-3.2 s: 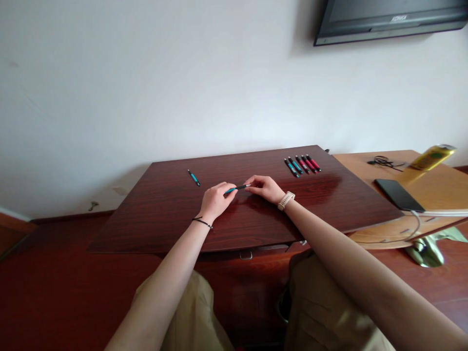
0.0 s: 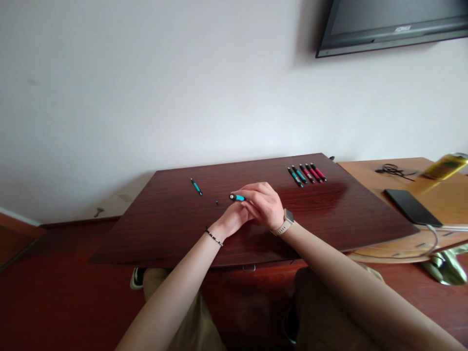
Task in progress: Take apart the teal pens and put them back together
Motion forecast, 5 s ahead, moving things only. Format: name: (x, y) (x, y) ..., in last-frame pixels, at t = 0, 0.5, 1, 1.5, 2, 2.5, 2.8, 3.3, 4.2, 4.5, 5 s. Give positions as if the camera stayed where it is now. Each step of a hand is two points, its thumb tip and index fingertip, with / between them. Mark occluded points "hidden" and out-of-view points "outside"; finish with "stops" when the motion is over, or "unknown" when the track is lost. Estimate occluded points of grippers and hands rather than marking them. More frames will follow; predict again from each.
teal pen with black grip: (240, 198) (238, 199) (237, 200) (241, 194) (235, 196) (237, 198) (243, 187) (240, 198) stops
small black pen end cap: (217, 203) (217, 203) (217, 203) (221, 201) (223, 200) (227, 201) (224, 196) stops
left hand: (242, 198)/(249, 200) (264, 194)/(263, 189) (258, 202)/(261, 206) (223, 205)/(225, 200) (221, 200)/(225, 201) (224, 201)/(227, 199) (224, 200)/(224, 196) (222, 198)/(222, 197) stops

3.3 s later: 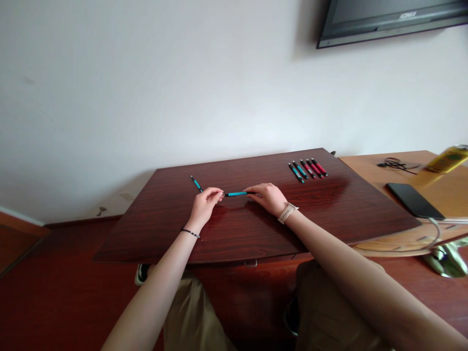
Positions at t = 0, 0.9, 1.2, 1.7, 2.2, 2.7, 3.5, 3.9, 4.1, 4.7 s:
teal pen with black grip: (240, 194) (239, 194) (238, 192) (238, 193) (238, 191) (238, 191) (241, 191) (243, 191) (246, 191) (286, 170)
small black pen end cap: (222, 194) (223, 194) (222, 194) (222, 194) (221, 193) (221, 193) (227, 198) (232, 202) hidden hidden
left hand: (222, 194)/(222, 194) (223, 195)/(221, 193) (223, 195)/(220, 193) (222, 195)/(220, 193) (222, 194)/(219, 193) (221, 194)/(219, 193) (227, 200)/(226, 197) (233, 206)/(231, 201) (236, 210)/(236, 203) (230, 205)/(232, 205)
right hand: (248, 196)/(244, 193) (248, 194)/(248, 195) (250, 191)/(251, 197) (251, 187)/(253, 195) (250, 191)/(251, 189) (251, 189)/(251, 190) (251, 186)/(251, 186) (247, 188)/(249, 190) (239, 198)/(237, 198) (288, 174)/(291, 173)

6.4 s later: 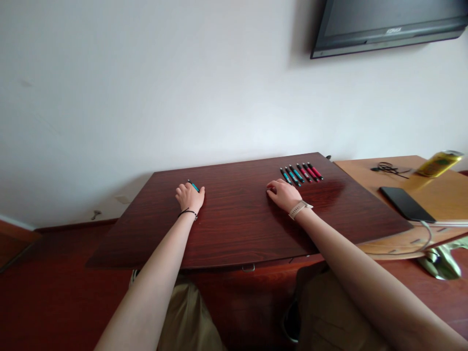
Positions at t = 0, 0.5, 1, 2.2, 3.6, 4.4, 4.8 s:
teal pen with black grip: (195, 186) (219, 182) (236, 191) (241, 190) (240, 191) (245, 187) (245, 187)
small black pen end cap: hidden hidden hidden (226, 191) (225, 192) (217, 195) (218, 196)
left hand: (202, 188)/(191, 187) (212, 187)/(210, 187) (229, 194)/(226, 192) (227, 192)/(225, 192) (226, 190)/(224, 197) (214, 196)/(218, 197) (215, 197)/(220, 196)
right hand: (268, 191)/(267, 189) (262, 191)/(262, 184) (252, 190)/(252, 190) (255, 188)/(256, 192) (253, 193)/(254, 191) (256, 189)/(259, 187) (257, 189)/(259, 187)

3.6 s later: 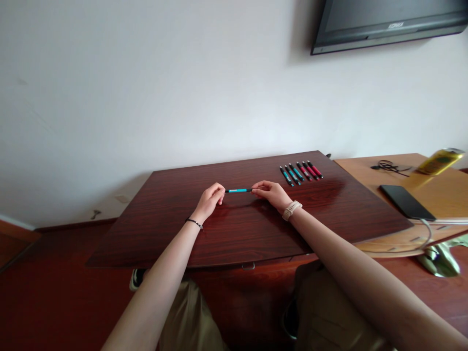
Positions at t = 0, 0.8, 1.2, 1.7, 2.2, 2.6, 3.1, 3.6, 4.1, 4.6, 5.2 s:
small black pen end cap: (224, 191) (216, 194) (216, 195) (215, 194) hidden hidden hidden hidden hidden hidden hidden
left hand: (224, 189)/(222, 196) (213, 195)/(217, 196) (214, 196)/(219, 195) (222, 192)/(224, 187) (228, 193)/(229, 191) (228, 193)/(228, 192) (229, 193)/(224, 201) (225, 190)/(220, 203) (232, 193)/(231, 190) (231, 192)/(232, 198) (231, 192)/(231, 191)

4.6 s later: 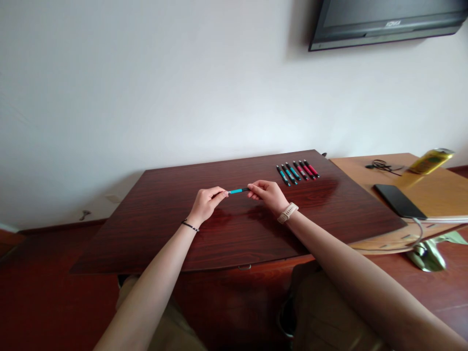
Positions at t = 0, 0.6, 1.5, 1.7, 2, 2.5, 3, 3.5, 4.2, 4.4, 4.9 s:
teal pen with black grip: (234, 192) (233, 192) (233, 191) (234, 191) (231, 191) (227, 187) (221, 189) (226, 191) (229, 193) (228, 190) (222, 190)
black pen grip with silver tip: hidden hidden (249, 188) (249, 188) (247, 189) (251, 183) (264, 188) (266, 189) stops
thin white ink refill: hidden hidden hidden hidden hidden (241, 185) (253, 187) stops
left hand: (227, 193)/(228, 198) (227, 192)/(227, 192) (225, 190)/(224, 199) (230, 193)/(229, 192) (224, 186)/(222, 203) (220, 184)/(220, 196) (215, 186)/(214, 197) (221, 189)/(219, 199) (227, 194)/(228, 192) (224, 191)/(225, 190) (219, 192)/(221, 190)
right hand: (248, 185)/(250, 192) (245, 189)/(246, 191) (248, 188)/(248, 188) (248, 188)/(249, 187) (247, 188)/(247, 189) (251, 186)/(252, 184) (265, 188)/(265, 188) (257, 184)/(255, 182) (248, 194)/(242, 192) (245, 198)/(244, 192) (245, 197)/(246, 192)

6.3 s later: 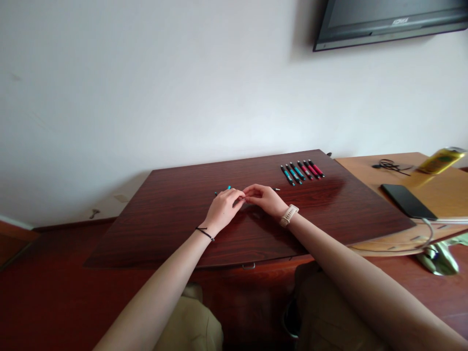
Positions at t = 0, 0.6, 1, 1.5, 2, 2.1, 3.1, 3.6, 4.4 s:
small white pen clicker piece: (246, 196) (247, 190) (243, 186) (245, 187) (246, 190) (246, 190) (246, 190) (246, 190) hidden
left hand: (244, 200)/(245, 201) (233, 196)/(236, 198) (234, 192)/(240, 189) (236, 192)/(241, 188) (231, 190)/(236, 187) (230, 189)/(234, 187) (239, 191)/(240, 195) (242, 195)/(243, 199) (251, 197)/(249, 199)
right hand: (244, 201)/(244, 195) (252, 193)/(246, 192) (249, 189)/(244, 187) (249, 189)/(242, 186) (263, 186)/(258, 182) (264, 187)/(262, 185) (266, 186)/(263, 187) (278, 185)/(275, 185) (274, 189)/(273, 188)

